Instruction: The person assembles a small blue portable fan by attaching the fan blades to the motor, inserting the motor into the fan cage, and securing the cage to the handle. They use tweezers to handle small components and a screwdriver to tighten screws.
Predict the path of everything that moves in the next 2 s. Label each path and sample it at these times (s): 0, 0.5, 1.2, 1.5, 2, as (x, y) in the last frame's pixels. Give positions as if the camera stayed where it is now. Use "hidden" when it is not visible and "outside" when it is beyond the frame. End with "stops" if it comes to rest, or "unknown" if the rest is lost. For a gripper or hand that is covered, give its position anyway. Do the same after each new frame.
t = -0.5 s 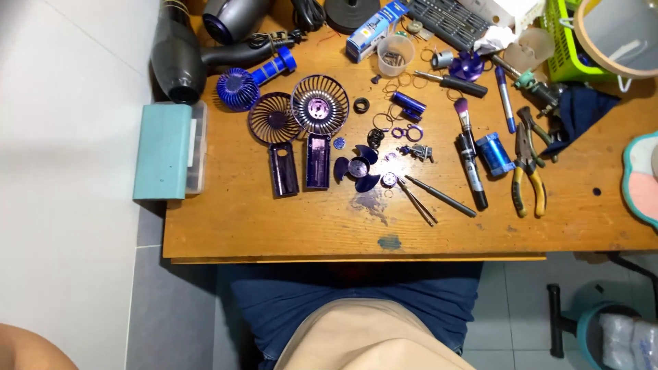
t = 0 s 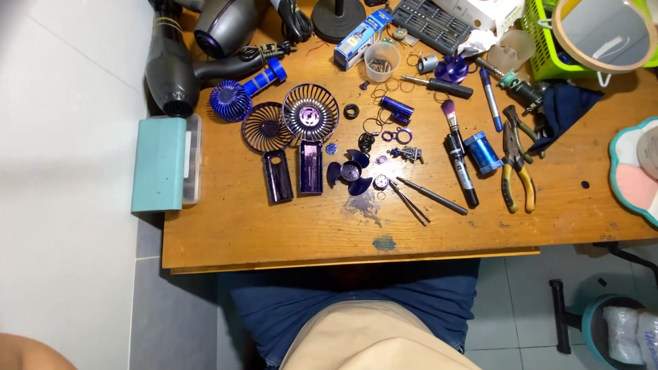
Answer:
round mirror with tan frame: (609, 29) (609, 29) (618, 30) outside outside

